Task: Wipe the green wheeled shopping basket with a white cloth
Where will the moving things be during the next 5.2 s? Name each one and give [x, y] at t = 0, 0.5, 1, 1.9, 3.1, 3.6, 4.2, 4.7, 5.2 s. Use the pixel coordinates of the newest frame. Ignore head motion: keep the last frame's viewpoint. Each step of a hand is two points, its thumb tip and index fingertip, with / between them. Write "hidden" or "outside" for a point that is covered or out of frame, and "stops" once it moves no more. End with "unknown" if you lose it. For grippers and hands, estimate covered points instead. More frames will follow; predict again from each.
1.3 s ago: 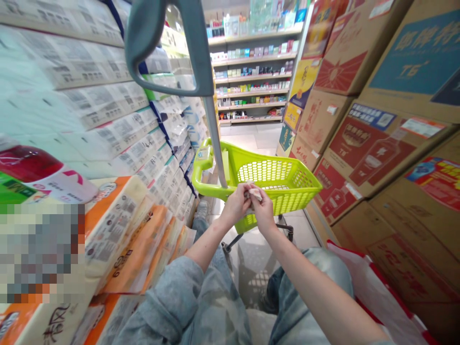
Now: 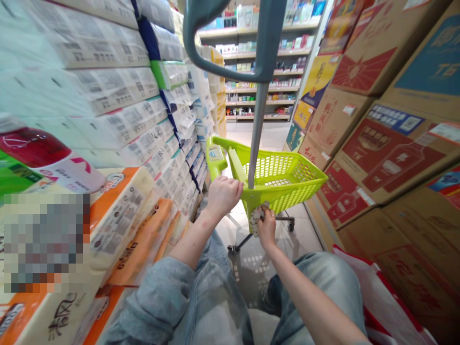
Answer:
green wheeled shopping basket: [264, 179] [263, 177] [262, 175] [261, 173] [266, 173] [261, 170] [260, 172] [265, 181] [271, 175]
white patterned cloth: [258, 217] [261, 218] [262, 208] [255, 222] [268, 181] [264, 190] [272, 139] [272, 158] [273, 182]
left hand: [243, 183]/[236, 191] [252, 184]/[244, 190] [254, 183]/[245, 188] [258, 184]/[251, 191] [266, 186]/[257, 192] [245, 174]/[240, 187] [242, 177]/[240, 192] [248, 179]/[247, 194] [253, 178]/[251, 193]
right hand: [261, 213]/[259, 205] [262, 214]/[262, 209] [256, 204]/[266, 194] [258, 212]/[263, 214] [273, 178]/[269, 172] [260, 180]/[257, 179] [288, 103]/[271, 125] [280, 124]/[283, 125] [270, 182]/[271, 178]

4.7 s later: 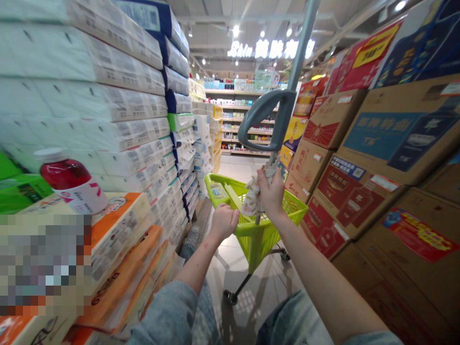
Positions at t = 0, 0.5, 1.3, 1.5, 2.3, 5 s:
green wheeled shopping basket: [252, 213] [256, 208] [255, 206] [256, 208] [257, 202] [250, 204]
white patterned cloth: [255, 195] [259, 214] [258, 218] [257, 217] [265, 211] [269, 216]
left hand: [237, 210]/[236, 223] [241, 209]/[240, 223] [240, 207]/[239, 220] [241, 208]/[238, 221] [251, 206]/[249, 218] [254, 209]/[251, 221]
right hand: [260, 171]/[263, 171] [256, 214]/[257, 210] [255, 217]/[252, 214] [255, 216]/[252, 213] [264, 209]/[259, 207] [264, 200]/[266, 204]

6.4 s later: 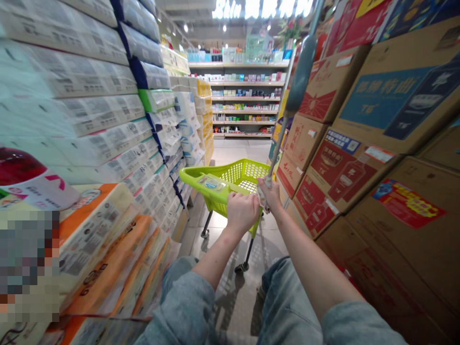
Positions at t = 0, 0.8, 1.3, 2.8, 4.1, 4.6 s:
white patterned cloth: [264, 192] [260, 187] [263, 173] [275, 189] [251, 191] [251, 183]
left hand: [257, 198]/[254, 206] [210, 183]/[207, 187] [216, 185]/[213, 187] [226, 182]/[222, 190] [229, 183]/[226, 190] [215, 181]/[214, 187]
right hand: [258, 179]/[263, 186] [256, 177]/[257, 177] [269, 156]/[268, 156] [274, 196]/[271, 190] [250, 195]/[250, 186] [250, 184]/[254, 197]

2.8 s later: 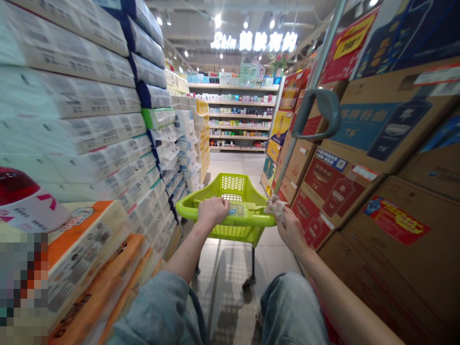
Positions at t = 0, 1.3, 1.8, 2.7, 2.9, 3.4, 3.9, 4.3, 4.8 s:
white patterned cloth: [275, 207] [251, 208] [251, 200] [239, 206] [242, 202] [241, 196] [237, 205] [227, 204] [232, 210]
left hand: [226, 200]/[222, 207] [230, 200]/[226, 207] [216, 198]/[213, 203] [218, 201]/[214, 209] [224, 202]/[219, 210] [215, 201]/[210, 211] [212, 199]/[209, 207] [215, 200]/[212, 209] [216, 199]/[213, 208]
right hand: [275, 214]/[271, 207] [251, 213]/[251, 204] [250, 201]/[254, 214] [235, 220]/[234, 205] [242, 203]/[242, 202] [241, 192]/[239, 199] [232, 198]/[236, 204] [222, 198]/[231, 207] [230, 223]/[227, 206]

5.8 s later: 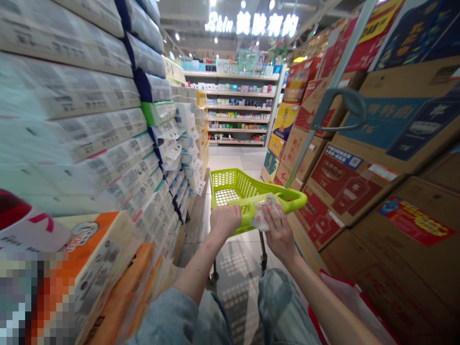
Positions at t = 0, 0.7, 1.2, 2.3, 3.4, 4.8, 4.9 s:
green wheeled shopping basket: [244, 200] [247, 199] [255, 208] [261, 211] [261, 216] [266, 219] [265, 219]
white patterned cloth: [263, 214] [283, 196] [280, 208] [271, 232] [279, 201] [287, 200] [283, 203]
left hand: [239, 206]/[234, 215] [239, 205]/[234, 215] [257, 211]/[250, 218] [248, 213]/[251, 212] [255, 226]/[260, 222] [258, 230]/[262, 227] [257, 230]/[262, 227]
right hand: [267, 224]/[263, 207] [285, 197]/[279, 194] [281, 218]/[273, 204] [274, 244]/[268, 227] [283, 200]/[280, 205] [289, 202]/[282, 200] [288, 204]/[279, 201]

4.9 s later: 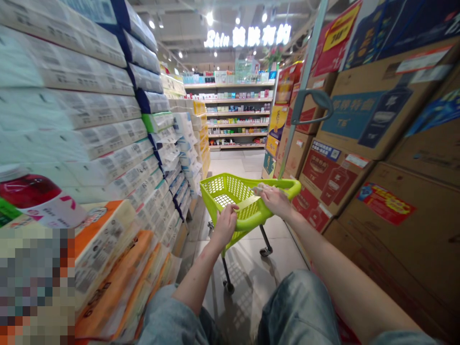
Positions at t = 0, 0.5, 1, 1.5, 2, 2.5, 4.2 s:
white patterned cloth: [259, 191] [249, 204] [247, 217] [254, 211] [258, 220] [232, 221] [252, 206]
left hand: [233, 213]/[238, 210] [233, 214]/[237, 209] [231, 216]/[232, 207] [256, 220]/[254, 206] [248, 226]/[254, 215] [224, 223]/[233, 210] [250, 208]/[250, 213]
right hand: [262, 191]/[257, 190] [253, 212]/[246, 209] [246, 230]/[249, 204] [257, 230]/[259, 195] [260, 199]/[254, 198] [261, 201]/[257, 201] [277, 195]/[277, 199]

